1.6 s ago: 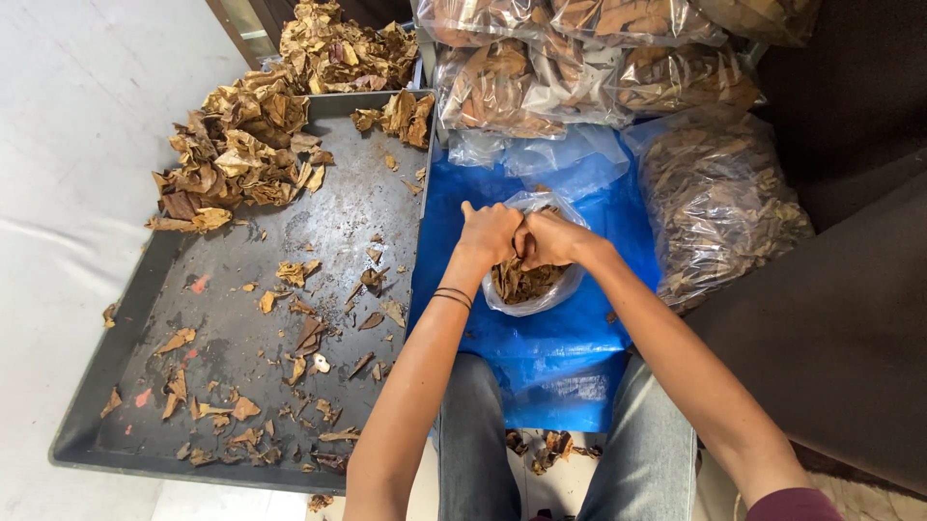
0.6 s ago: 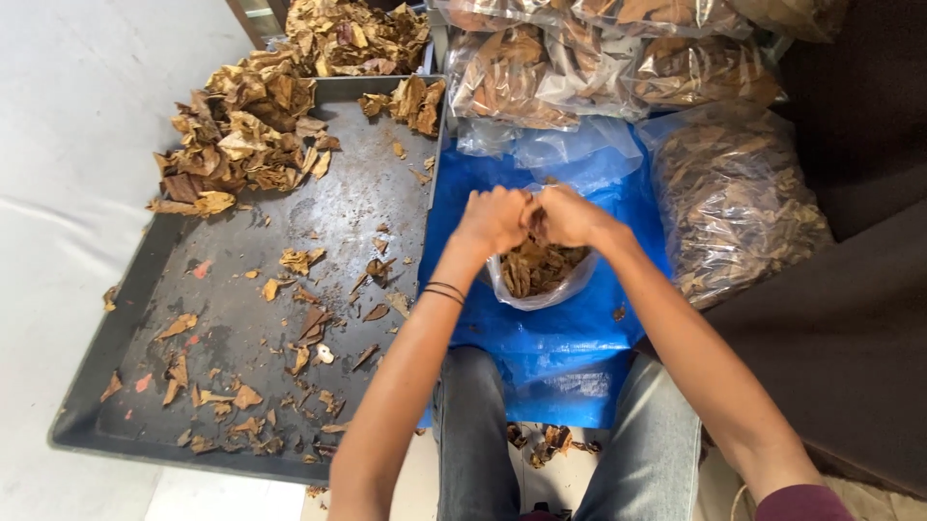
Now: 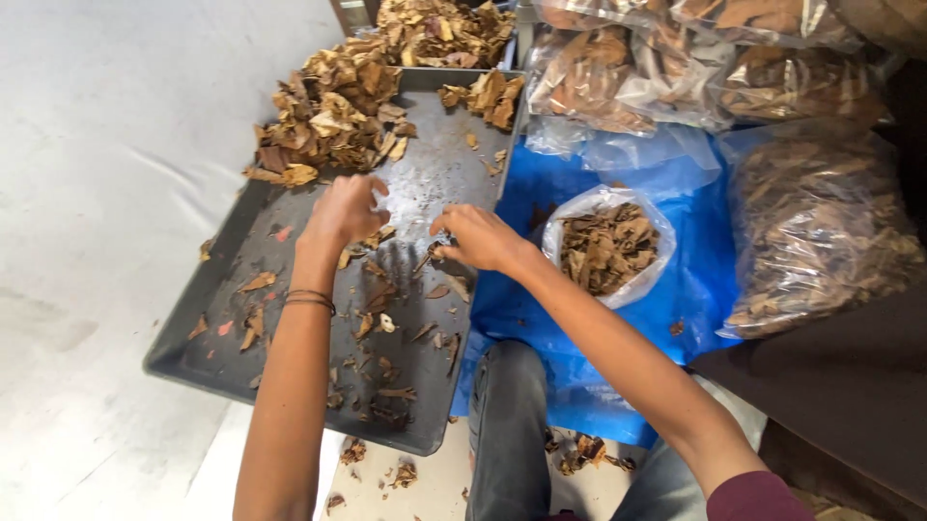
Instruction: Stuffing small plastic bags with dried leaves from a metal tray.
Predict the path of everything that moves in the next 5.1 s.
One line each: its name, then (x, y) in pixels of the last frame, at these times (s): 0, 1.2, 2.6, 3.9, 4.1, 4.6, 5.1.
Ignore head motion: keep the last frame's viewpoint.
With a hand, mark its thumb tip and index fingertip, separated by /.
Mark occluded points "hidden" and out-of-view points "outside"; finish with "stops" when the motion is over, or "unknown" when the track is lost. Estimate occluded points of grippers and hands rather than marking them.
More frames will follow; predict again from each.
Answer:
bunch of tan leaf scraps: (377, 236) (310, 249) (318, 250) (598, 210) (597, 214) hidden hidden
bunch of dark brown leaf scraps: (381, 295) (368, 285) (363, 270) (620, 201) (615, 206) hidden hidden
left hand: (384, 219)/(385, 197) (309, 255)/(312, 242) (322, 264)/(322, 254) (602, 219)/(601, 207) (600, 225)/(600, 207) (590, 211)/(592, 203) (422, 177)/(428, 166)
right hand: (441, 251)/(436, 238) (358, 252)/(351, 248) (365, 258)/(354, 261) (615, 210)/(611, 201) (619, 214)/(608, 209) (604, 212)/(596, 207) (466, 225)/(458, 218)

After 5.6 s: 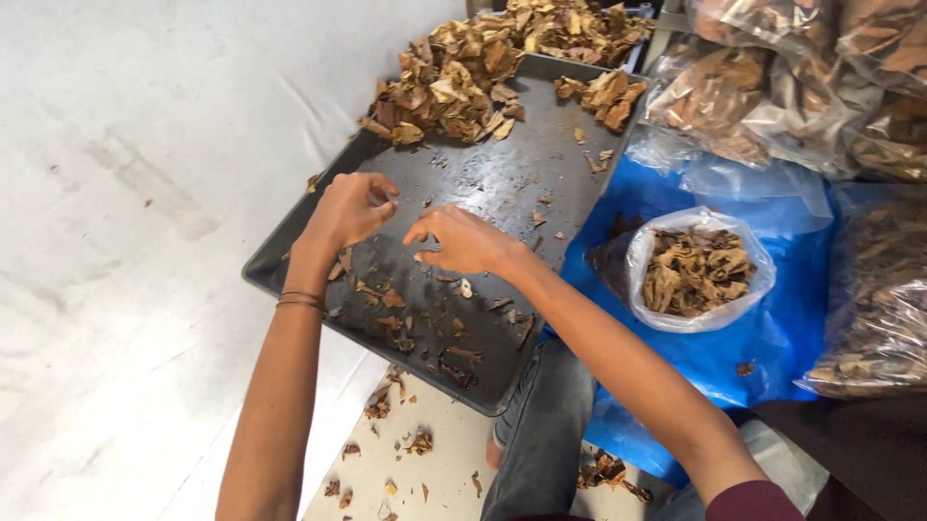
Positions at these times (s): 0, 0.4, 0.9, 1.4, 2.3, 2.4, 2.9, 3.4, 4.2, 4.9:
small bunch of leaf fragments: hidden hidden (318, 257) (317, 262) (326, 276) (328, 277) (331, 276) (331, 273) (338, 272) (340, 270)
bunch of dark leaf fragments: hidden hidden hidden hidden (362, 301) (363, 302) (364, 311) (367, 314) (366, 328) (360, 328)
left hand: (388, 210)/(395, 196) (306, 263)/(310, 254) (322, 273)/(314, 256) (317, 275)/(317, 263) (335, 292)/(335, 270) (338, 294)/(338, 269) (335, 291)/(340, 280) (334, 291)/(341, 280) (343, 290)/(353, 280) (345, 288)/(354, 277)
right hand: (423, 253)/(408, 244) (357, 270)/(345, 253) (344, 233)/(337, 223) (318, 244)/(315, 244) (369, 316)/(350, 300) (372, 310)/(351, 301) (375, 304)/(375, 308) (360, 325)/(357, 328) (376, 338)/(352, 329) (368, 332)/(364, 331)

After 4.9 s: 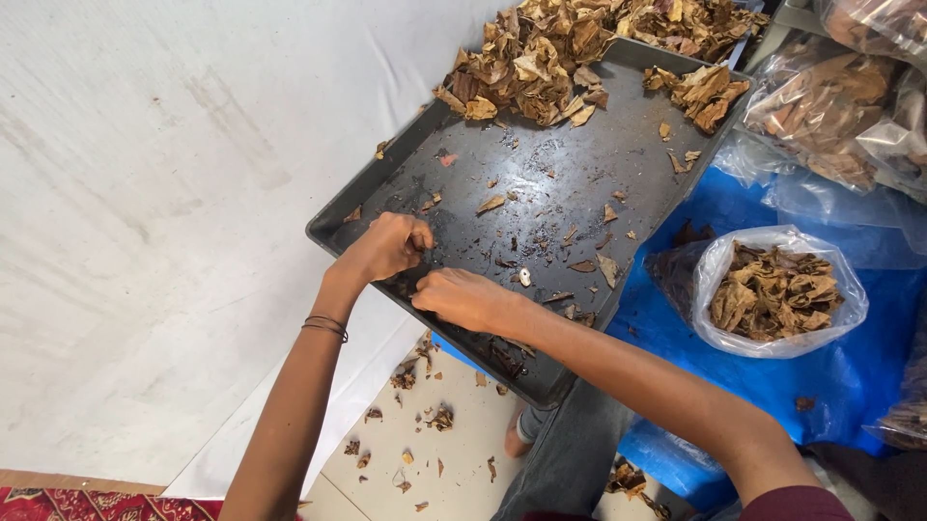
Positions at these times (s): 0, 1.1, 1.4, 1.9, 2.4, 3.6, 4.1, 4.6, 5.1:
small bunch of leaf fragments: (414, 242) (558, 223) (679, 234) (792, 263) (803, 269) hidden hidden hidden hidden
bunch of dark leaf fragments: (427, 302) (654, 214) (775, 226) (858, 263) (860, 269) (847, 272) hidden hidden hidden
left hand: (417, 261)/(428, 251) (558, 245)/(572, 233) (677, 250)/(696, 243) (791, 277)/(808, 268) (793, 274)/(812, 269) (801, 272)/(811, 266) (704, 184)/(715, 174) (548, 112)/(544, 74) (536, 94)/(506, 40)
right hand: (435, 309)/(431, 307) (650, 226)/(646, 213) (771, 240)/(764, 227) (851, 271)/(843, 259) (849, 279)/(847, 257) (835, 281)/(824, 276) (737, 199)/(729, 187) (604, 128)/(602, 92) (585, 79)/(597, 40)

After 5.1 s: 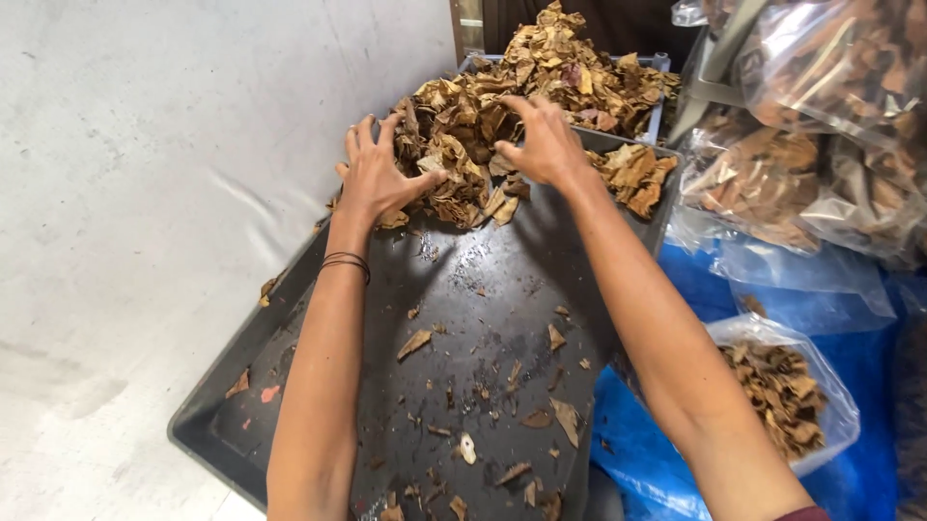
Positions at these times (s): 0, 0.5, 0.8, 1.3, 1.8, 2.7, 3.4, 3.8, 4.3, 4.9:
clump of dried leaves: hidden hidden hidden (590, 102) (578, 90) (594, 33) (527, 190) (536, 231) stops
bunch of large dried leaves: (420, 181) (420, 181) (420, 181) (420, 181) (443, 162) (441, 168) (452, 212) (453, 259) stops
left hand: (446, 175)/(399, 115) (462, 189)/(420, 106) (463, 188)/(429, 106) (467, 195)/(439, 107) (467, 197)/(441, 106) (445, 192)/(439, 140) (468, 236)/(463, 176) (461, 213)/(459, 185) (434, 148)/(428, 114) (496, 128)/(472, 76)
right hand: (500, 145)/(504, 101) (521, 114)/(535, 66) (550, 99)/(574, 49) (552, 104)/(591, 46) (564, 122)/(588, 69) (616, 66)/(600, 24) (523, 181)/(507, 137) (554, 146)/(549, 120) (585, 114)/(601, 84) (553, 98)/(593, 61)

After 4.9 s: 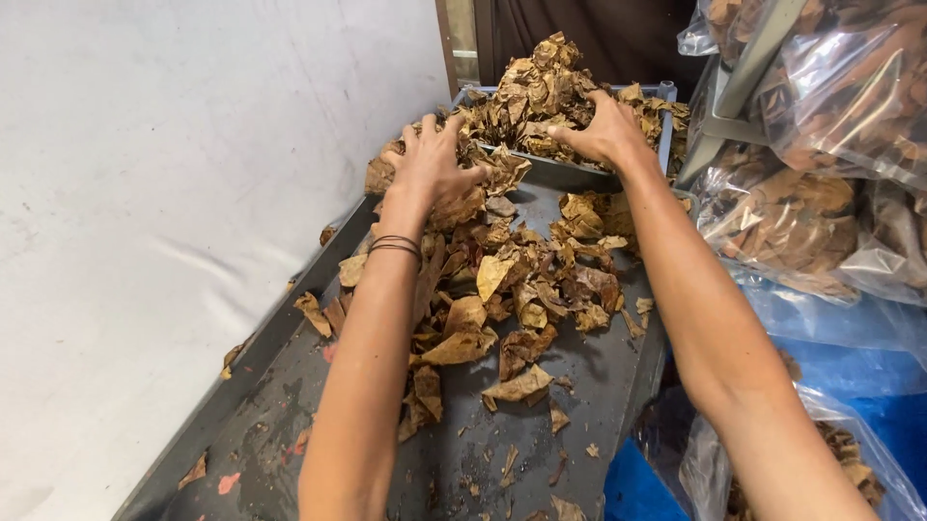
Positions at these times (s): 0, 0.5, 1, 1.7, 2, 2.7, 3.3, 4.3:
handful of curled dried leaves: (577, 133) (568, 131) (590, 139) (566, 96) (522, 208) hidden hidden hidden
bunch of brown dried leaves: (452, 166) (454, 160) (449, 167) (451, 200) (449, 265) (445, 380) (436, 435) (436, 435)
left hand: (487, 168)/(460, 113) (503, 169)/(478, 111) (451, 172)/(442, 142) (433, 211)/(437, 186) (460, 285)/(451, 250) (450, 417)/(452, 347) (411, 424)/(399, 359) (414, 429)/(423, 369)
right hand: (550, 134)/(594, 92) (537, 144)/(576, 110) (593, 166)/(594, 138) (577, 129)/(570, 80) (520, 229)/(517, 181) (479, 407)/(458, 341) (535, 355)/(519, 314) (554, 393)/(529, 372)

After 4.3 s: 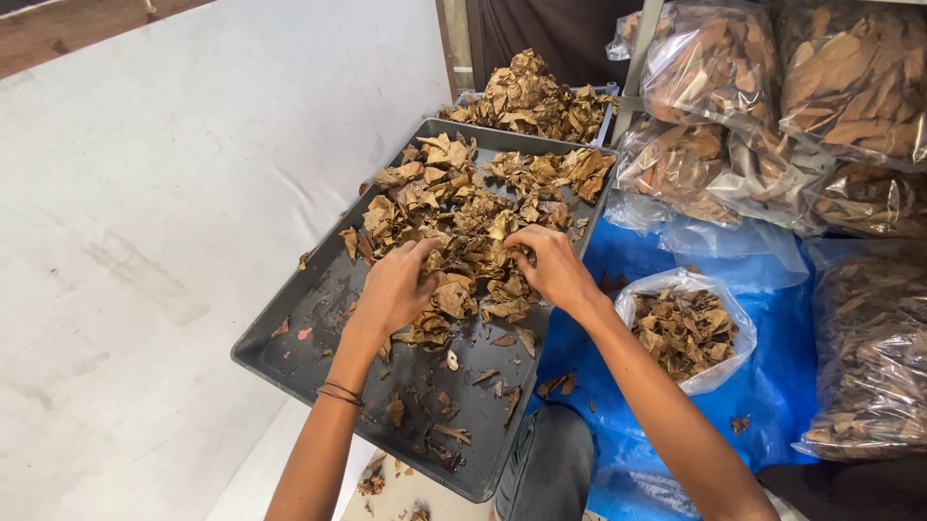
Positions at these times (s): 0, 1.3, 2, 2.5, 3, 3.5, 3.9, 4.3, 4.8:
handful of crumpled dried leaves: (478, 263) (476, 286) (630, 248) (723, 287) (712, 329) (716, 335) (717, 336) (689, 333) (689, 333)
left hand: (435, 275)/(439, 244) (466, 285)/(462, 270) (628, 254)/(626, 227) (710, 293)/(720, 275) (692, 328)/(683, 321) (698, 350)/(679, 339) (723, 346)/(714, 323) (708, 293)/(703, 285) (498, 224)/(503, 211)
right hand: (516, 258)/(502, 247) (502, 284)/(489, 269) (639, 251)/(633, 223) (737, 298)/(733, 274) (735, 344)/(722, 320) (739, 342)/(726, 325) (738, 341)/(726, 331) (727, 285)/(722, 279) (541, 269)/(528, 240)

